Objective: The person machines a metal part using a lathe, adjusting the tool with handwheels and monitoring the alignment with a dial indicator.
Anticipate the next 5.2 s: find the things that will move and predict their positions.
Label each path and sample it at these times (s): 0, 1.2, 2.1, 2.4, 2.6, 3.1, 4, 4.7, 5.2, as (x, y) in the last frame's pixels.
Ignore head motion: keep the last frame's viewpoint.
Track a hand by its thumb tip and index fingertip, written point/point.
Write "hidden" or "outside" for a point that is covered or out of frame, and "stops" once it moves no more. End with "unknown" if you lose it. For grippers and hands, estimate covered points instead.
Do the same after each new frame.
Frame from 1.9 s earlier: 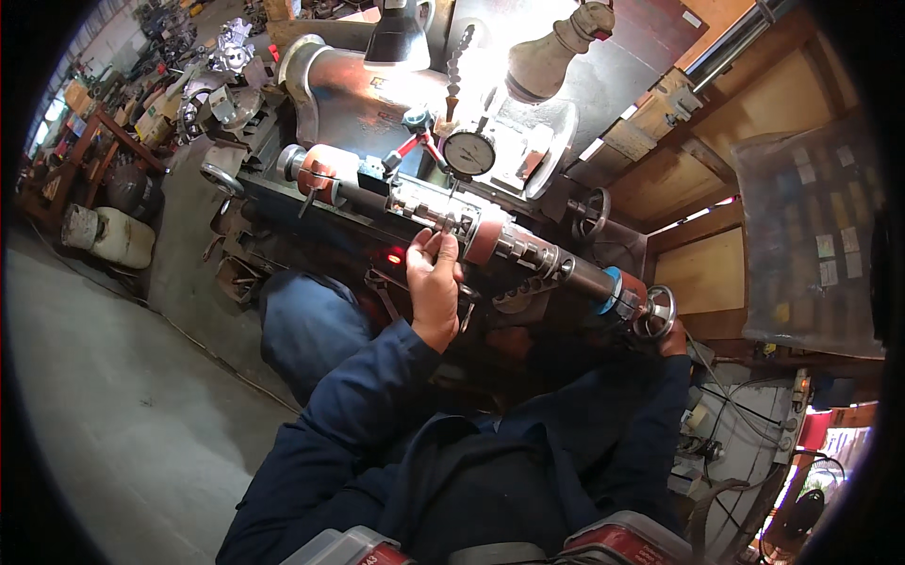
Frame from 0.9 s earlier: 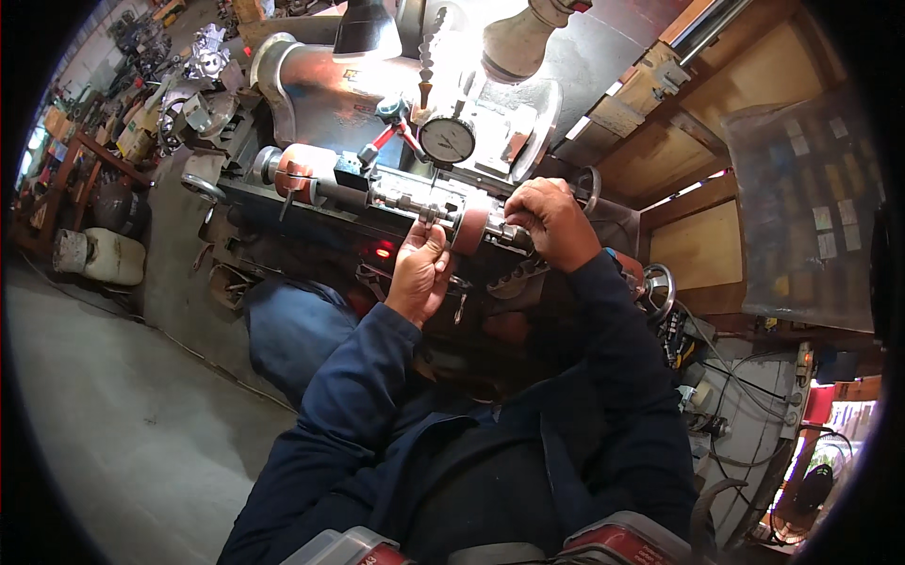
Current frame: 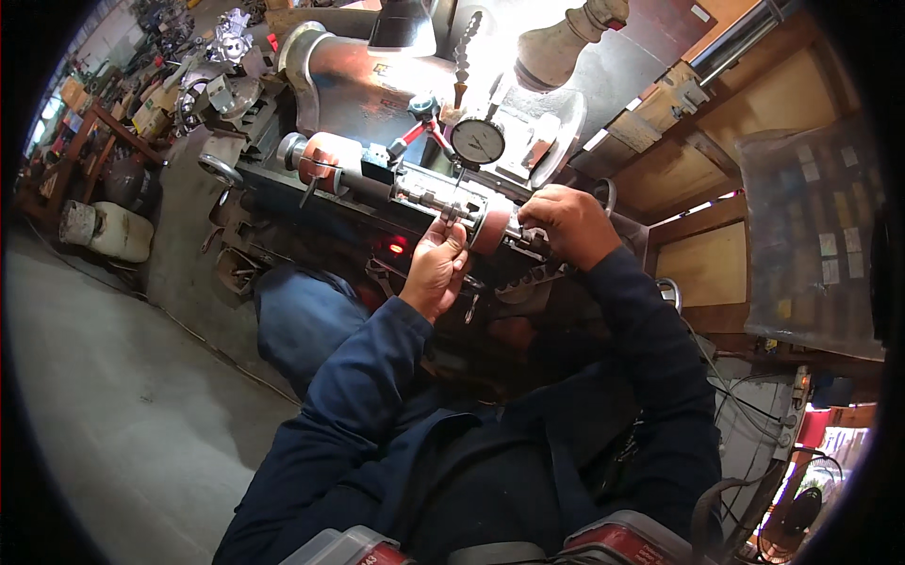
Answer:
right hand: (536, 221)/(532, 219) (527, 211)/(542, 221) (676, 286)/(683, 276) (670, 258)/(682, 256) (665, 218)/(674, 215) (533, 223)/(539, 221) (538, 226)/(534, 230) (691, 258)/(698, 249) (672, 299)/(671, 295)

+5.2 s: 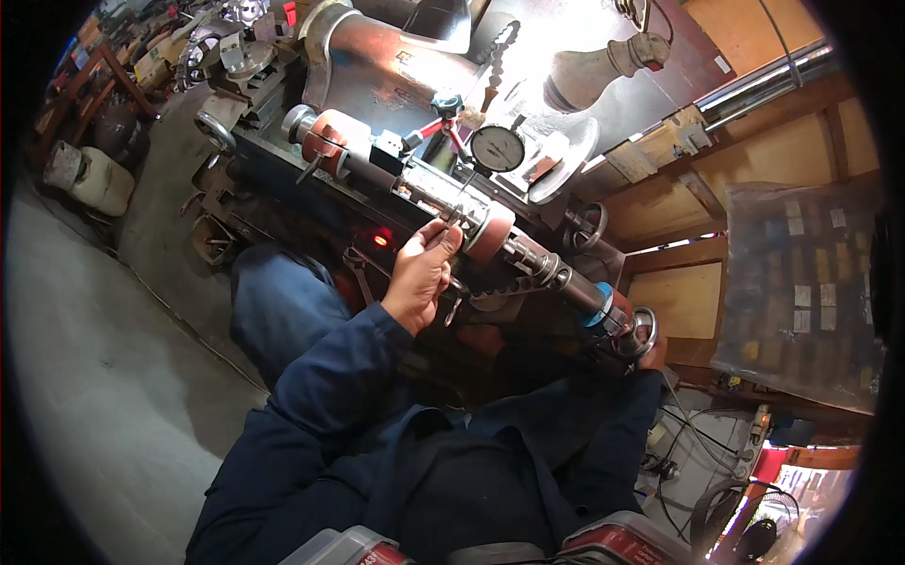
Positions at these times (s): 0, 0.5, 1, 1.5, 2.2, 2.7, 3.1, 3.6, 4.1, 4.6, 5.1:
left hand: (457, 228)/(449, 225) (520, 306)/(514, 304) (519, 344)/(508, 338) (494, 355)/(493, 347) (488, 370)/(500, 356) (476, 355)/(483, 350) (472, 348)/(480, 342) (469, 343)/(481, 332) (472, 342)/(482, 334) stops
right hand: (643, 326)/(642, 322) (656, 328)/(654, 323) (625, 353)/(626, 349) (660, 322)/(653, 320) (638, 358)/(638, 352) (638, 324)/(634, 321) (626, 354)/(628, 345) (560, 256)/(566, 249) (531, 238)/(531, 234) (538, 246)/(530, 237) (532, 242)/(543, 241)

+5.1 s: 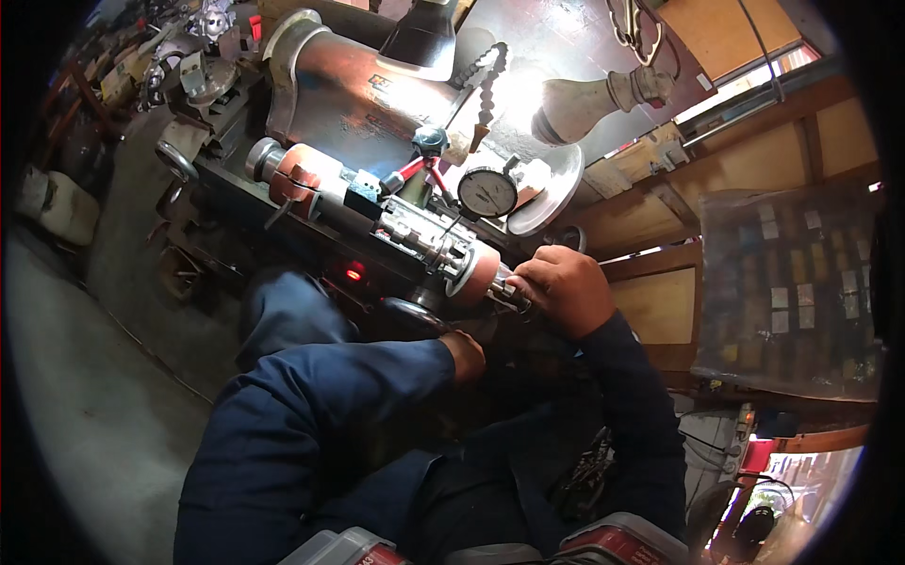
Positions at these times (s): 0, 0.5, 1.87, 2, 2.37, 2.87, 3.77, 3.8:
right hand: (520, 281)/(531, 279) (520, 279)/(528, 278) (640, 342)/(636, 340) (624, 342)/(622, 336) (609, 376)/(608, 371) (647, 351)/(641, 350) (627, 342)/(622, 336) (623, 346)/(619, 340)

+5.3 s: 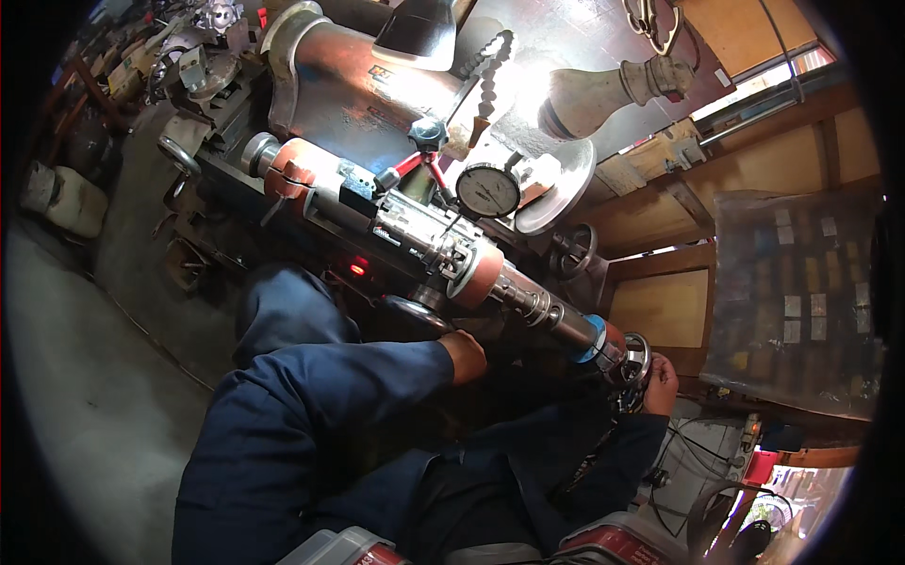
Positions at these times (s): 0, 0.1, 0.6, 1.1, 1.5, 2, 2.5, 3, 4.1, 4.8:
right hand: (657, 357)/(650, 355) (658, 352)/(653, 351) (598, 297)/(604, 292) (527, 273)/(526, 268) (522, 274)/(523, 265) (519, 273)/(532, 272) (517, 266)/(536, 278) (666, 325)/(675, 321) (620, 374)/(621, 367) (660, 358)/(651, 354)

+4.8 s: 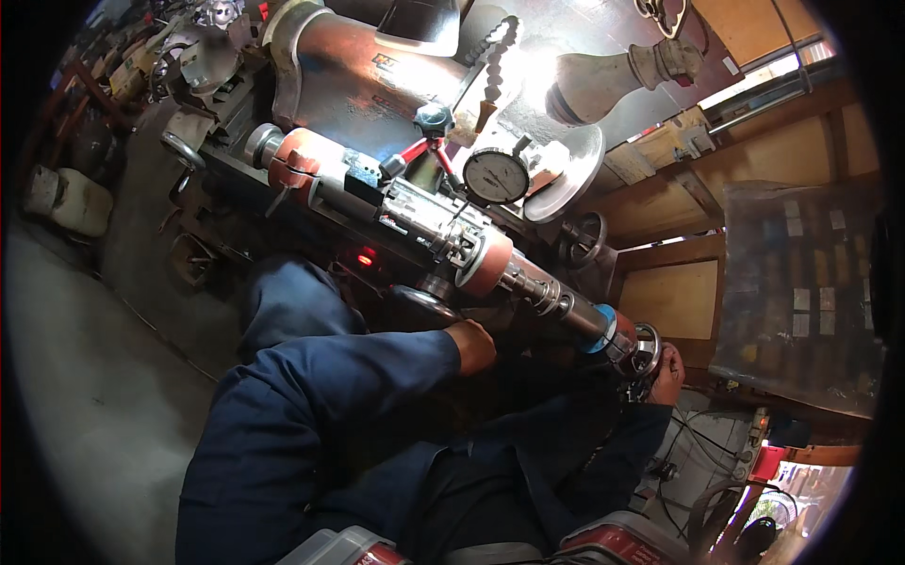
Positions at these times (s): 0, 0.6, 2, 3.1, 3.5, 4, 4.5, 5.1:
right hand: (670, 348)/(660, 344) (629, 345)/(631, 338) (650, 290)/(652, 285) (530, 259)/(531, 255) (536, 255)/(534, 255) (680, 307)/(691, 300) (656, 340)/(656, 329) (630, 365)/(632, 358)

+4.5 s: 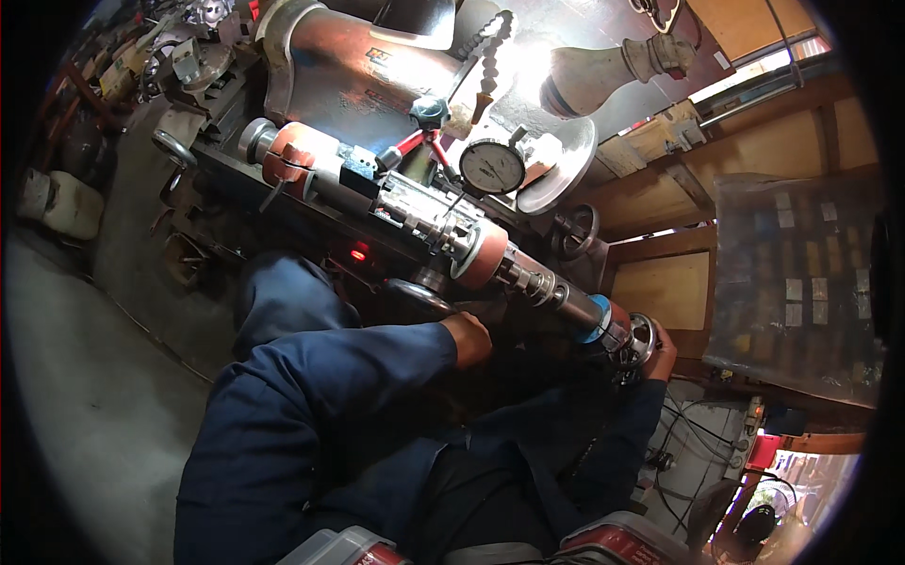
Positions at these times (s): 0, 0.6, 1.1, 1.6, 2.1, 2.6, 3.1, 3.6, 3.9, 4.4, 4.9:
right hand: (649, 330)/(648, 319) (624, 355)/(625, 348) (645, 365)/(643, 357) (662, 338)/(656, 333) (649, 276)/(653, 270) (530, 248)/(529, 244) (526, 251)/(522, 246) (527, 245)/(521, 243) (527, 246)/(522, 243) (661, 287)/(669, 278) (647, 334)/(649, 321)

